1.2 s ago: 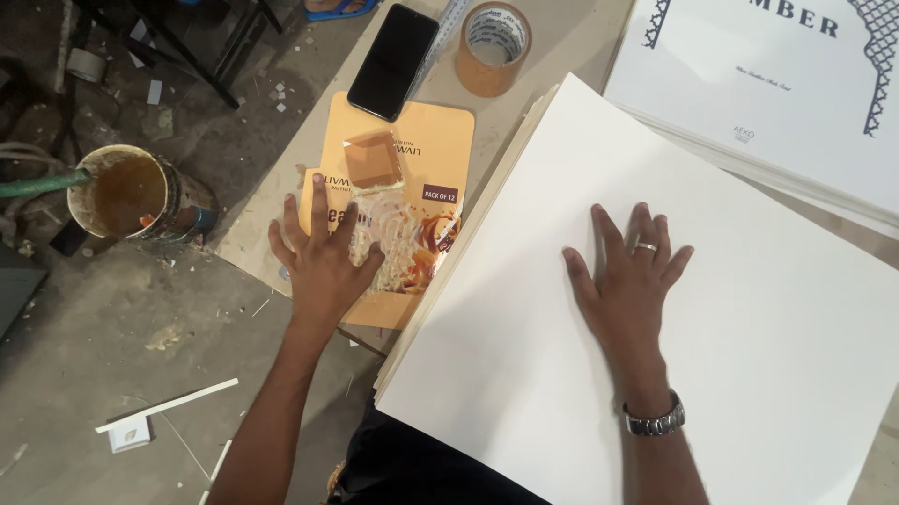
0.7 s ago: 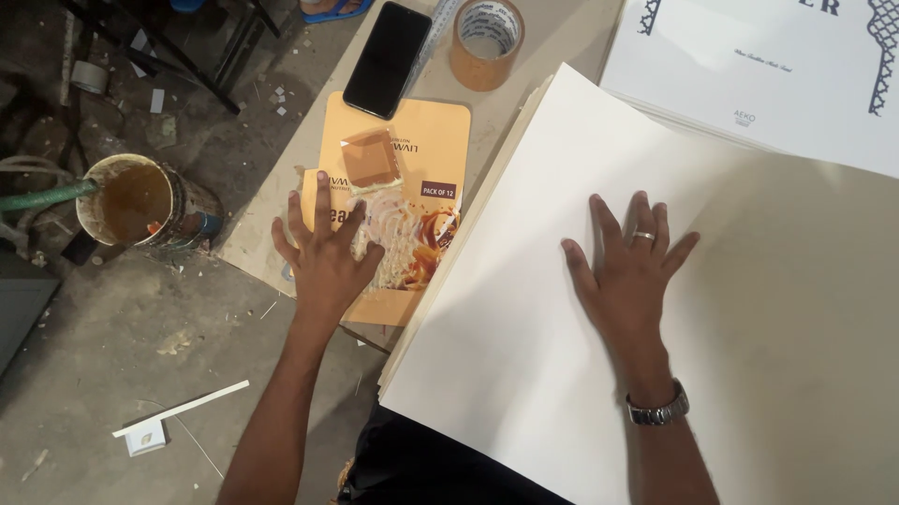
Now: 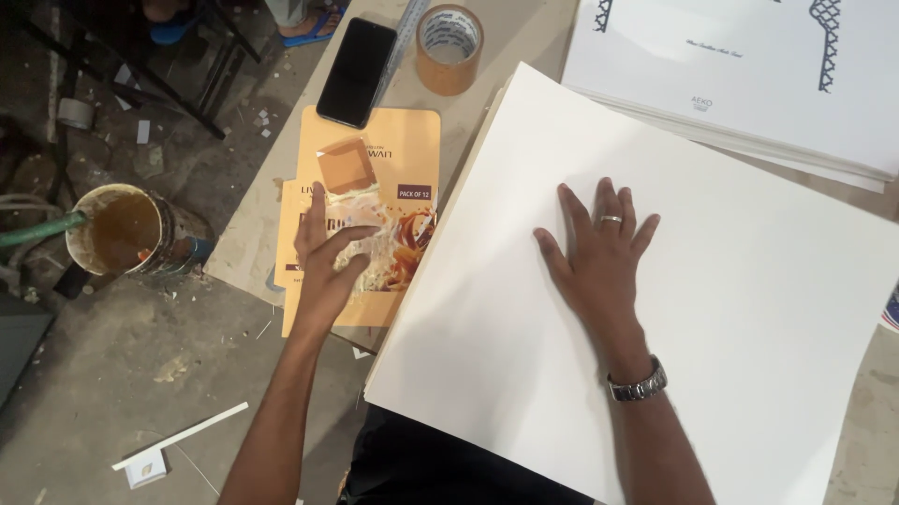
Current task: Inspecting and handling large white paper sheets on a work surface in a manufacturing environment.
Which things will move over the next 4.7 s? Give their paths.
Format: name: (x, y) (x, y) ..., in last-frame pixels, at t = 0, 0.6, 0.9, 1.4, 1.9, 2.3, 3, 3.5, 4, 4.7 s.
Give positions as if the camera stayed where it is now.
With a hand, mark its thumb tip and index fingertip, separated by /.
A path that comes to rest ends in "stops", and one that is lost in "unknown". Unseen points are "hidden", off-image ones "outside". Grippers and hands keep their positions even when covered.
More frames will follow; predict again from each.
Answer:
large white paper sheet: (625, 302) (623, 313) (685, 314) (648, 309) (691, 313) (686, 318) (660, 318) (644, 315) (628, 313) (688, 325)
left hand: (369, 260)/(378, 237) (472, 173)/(482, 134) (504, 117)/(514, 84) (506, 111)/(517, 83) (504, 93)/(523, 62) (507, 96)/(522, 80) (503, 95)/(525, 73) (492, 107)/(513, 86) (505, 98)/(526, 74) (477, 154)/(498, 139)

